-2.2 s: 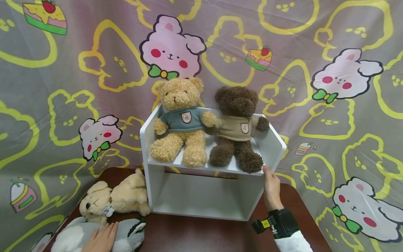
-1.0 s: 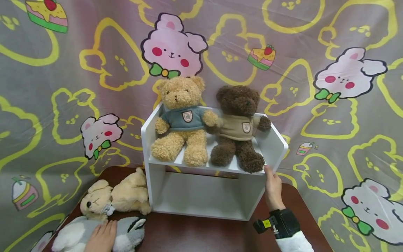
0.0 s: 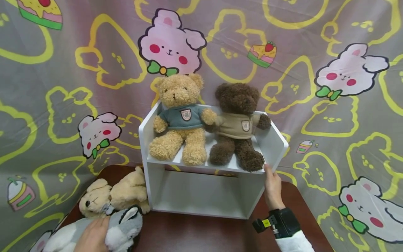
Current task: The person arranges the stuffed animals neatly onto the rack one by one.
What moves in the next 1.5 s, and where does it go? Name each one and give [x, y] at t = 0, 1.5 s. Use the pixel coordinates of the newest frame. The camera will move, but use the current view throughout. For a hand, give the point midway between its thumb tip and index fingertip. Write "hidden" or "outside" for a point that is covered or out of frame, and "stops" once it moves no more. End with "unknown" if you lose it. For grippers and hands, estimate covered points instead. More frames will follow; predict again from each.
grey and white husky plush: [101, 232] [129, 223]
left hand: [109, 235] [123, 229]

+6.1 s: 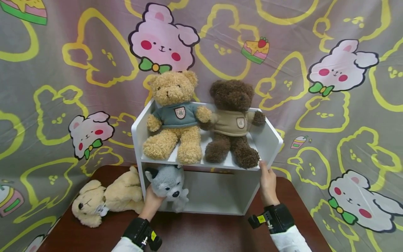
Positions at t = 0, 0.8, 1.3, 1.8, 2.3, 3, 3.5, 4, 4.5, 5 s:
left hand: [164, 186] [167, 177] [169, 177] [164, 189] [163, 195] [162, 206] [157, 211] [148, 214] [141, 213] [136, 208]

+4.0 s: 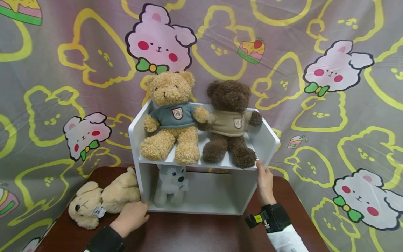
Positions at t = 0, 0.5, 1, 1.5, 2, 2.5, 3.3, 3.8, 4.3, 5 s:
left hand: [146, 214] [139, 214] [134, 209] [127, 206] [123, 203] [116, 204] [110, 204] [107, 203] [106, 199] unknown

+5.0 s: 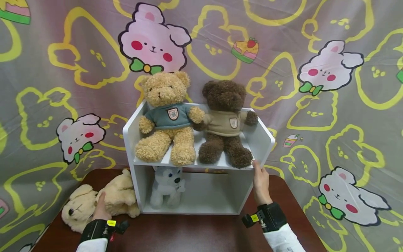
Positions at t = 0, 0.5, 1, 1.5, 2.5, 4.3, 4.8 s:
cream puppy plush: [102, 201] [102, 201] [101, 201] [100, 200] [99, 197] [108, 213] [114, 213]

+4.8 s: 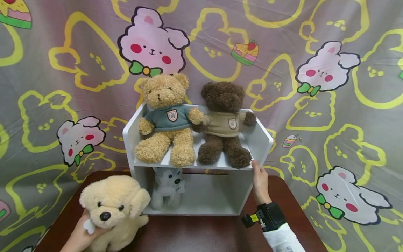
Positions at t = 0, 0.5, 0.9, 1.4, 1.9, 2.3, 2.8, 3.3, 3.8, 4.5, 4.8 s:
cream puppy plush: [115, 213] [120, 212] [126, 211] [139, 212] [150, 211] [161, 212] [168, 210] [177, 208] [186, 207] [195, 202] [198, 200]
left hand: [110, 213] [116, 215] [123, 214] [136, 217] [147, 216] [157, 213] [166, 208] [174, 204] [187, 203] unknown

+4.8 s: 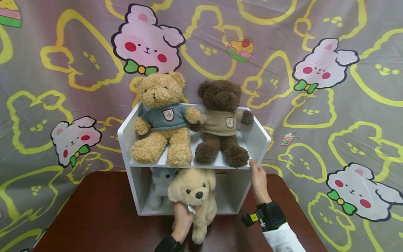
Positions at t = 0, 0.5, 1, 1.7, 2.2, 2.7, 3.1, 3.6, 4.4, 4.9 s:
cream puppy plush: [196, 200] hidden hidden [203, 190] [214, 189] [211, 187] stops

